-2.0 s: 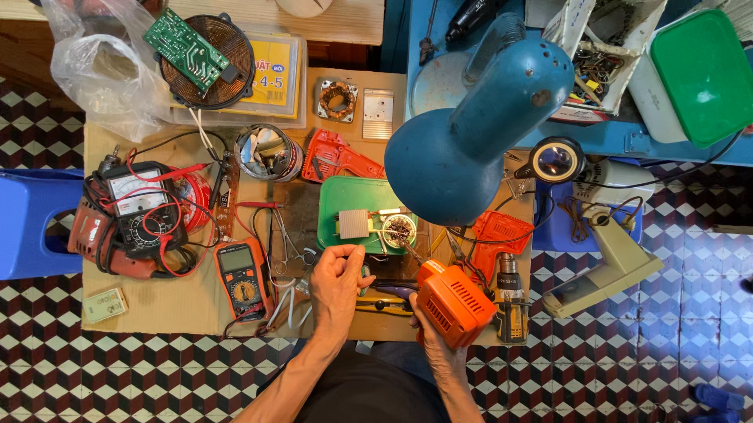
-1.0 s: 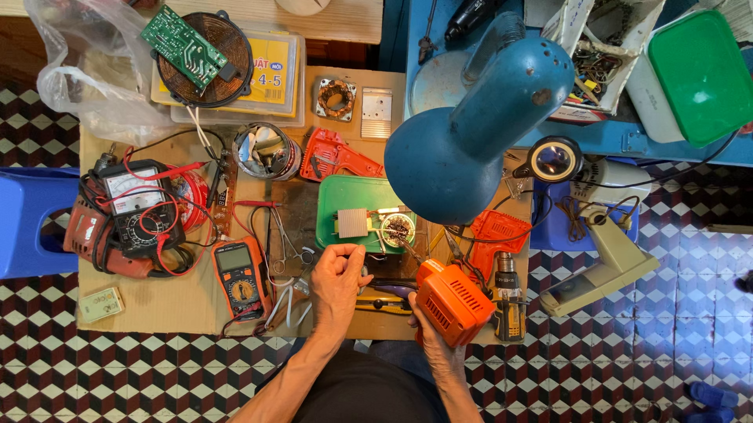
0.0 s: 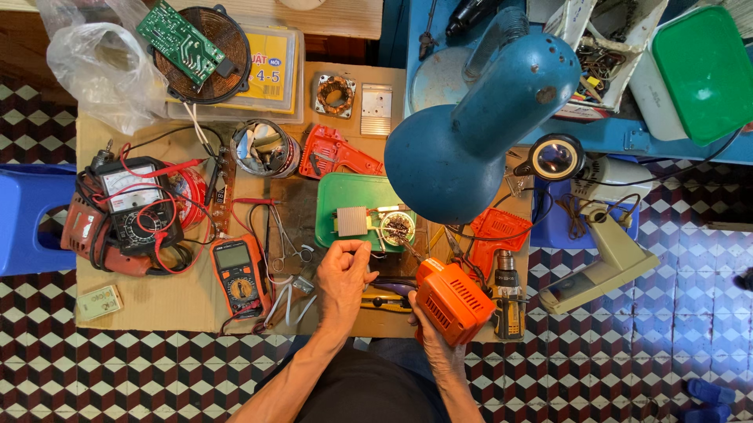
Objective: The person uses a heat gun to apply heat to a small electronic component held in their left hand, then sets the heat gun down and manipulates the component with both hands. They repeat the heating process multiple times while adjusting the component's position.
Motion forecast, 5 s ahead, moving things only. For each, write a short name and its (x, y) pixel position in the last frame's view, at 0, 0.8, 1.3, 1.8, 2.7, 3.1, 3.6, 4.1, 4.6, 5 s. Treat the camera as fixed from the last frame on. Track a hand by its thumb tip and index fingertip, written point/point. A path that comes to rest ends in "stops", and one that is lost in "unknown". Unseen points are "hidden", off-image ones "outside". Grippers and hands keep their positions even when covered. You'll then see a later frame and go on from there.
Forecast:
left hand: (367, 247)/(368, 250) (373, 243)/(374, 248) (376, 242)/(376, 246) (378, 240)/(380, 244) (370, 260)/(367, 251) (386, 225)/(388, 217) (387, 229)/(387, 221) (388, 227)/(386, 222) (389, 232)/(390, 216) (356, 248)/(346, 190)
right hand: (410, 305)/(430, 284) (412, 301)/(432, 281) (411, 301)/(430, 284) (411, 300)/(424, 288) (412, 300)/(423, 290) (414, 300)/(428, 287) (413, 300)/(427, 288) (412, 300)/(426, 288) (414, 299)/(423, 293) (418, 301)/(423, 299)

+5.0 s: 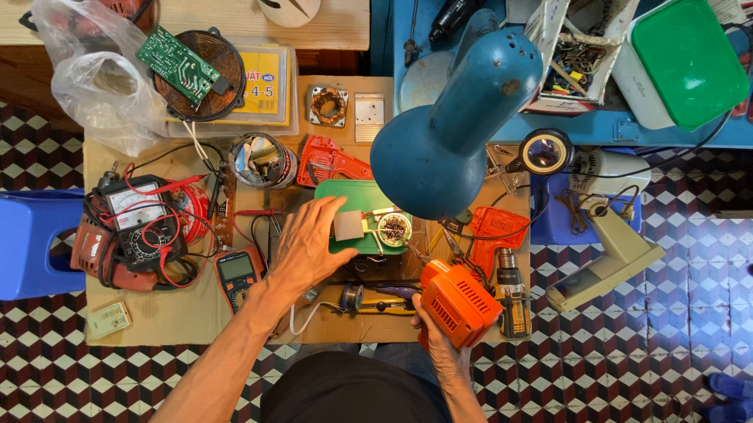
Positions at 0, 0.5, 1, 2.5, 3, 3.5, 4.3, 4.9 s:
left hand: (353, 253)/(341, 197) (346, 245)/(344, 214) (372, 242)/(366, 225) (374, 232)/(371, 227) (374, 234)/(373, 227) (373, 234)/(373, 228) (374, 232)/(370, 231) (374, 228)/(370, 227)

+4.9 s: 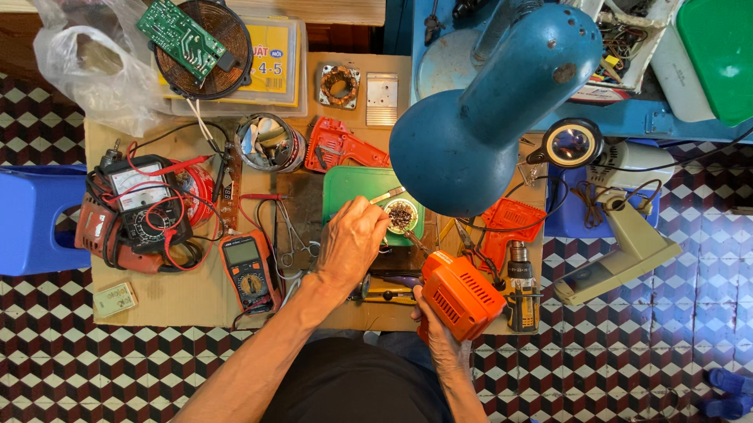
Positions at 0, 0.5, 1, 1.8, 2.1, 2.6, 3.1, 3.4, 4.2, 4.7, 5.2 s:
orange soldering gun: (461, 295) (459, 296) (461, 297) (463, 293) (468, 291) (469, 288) (476, 295) (483, 293) (468, 288) (464, 288) (462, 287)
right hand: (417, 294)/(426, 285) (418, 296)/(427, 287) (418, 299)/(425, 289) (418, 295)/(430, 283) (422, 288)/(430, 275) (423, 285)/(430, 271) (426, 289)/(430, 282) (438, 290)/(433, 284) (419, 286)/(423, 279) stops

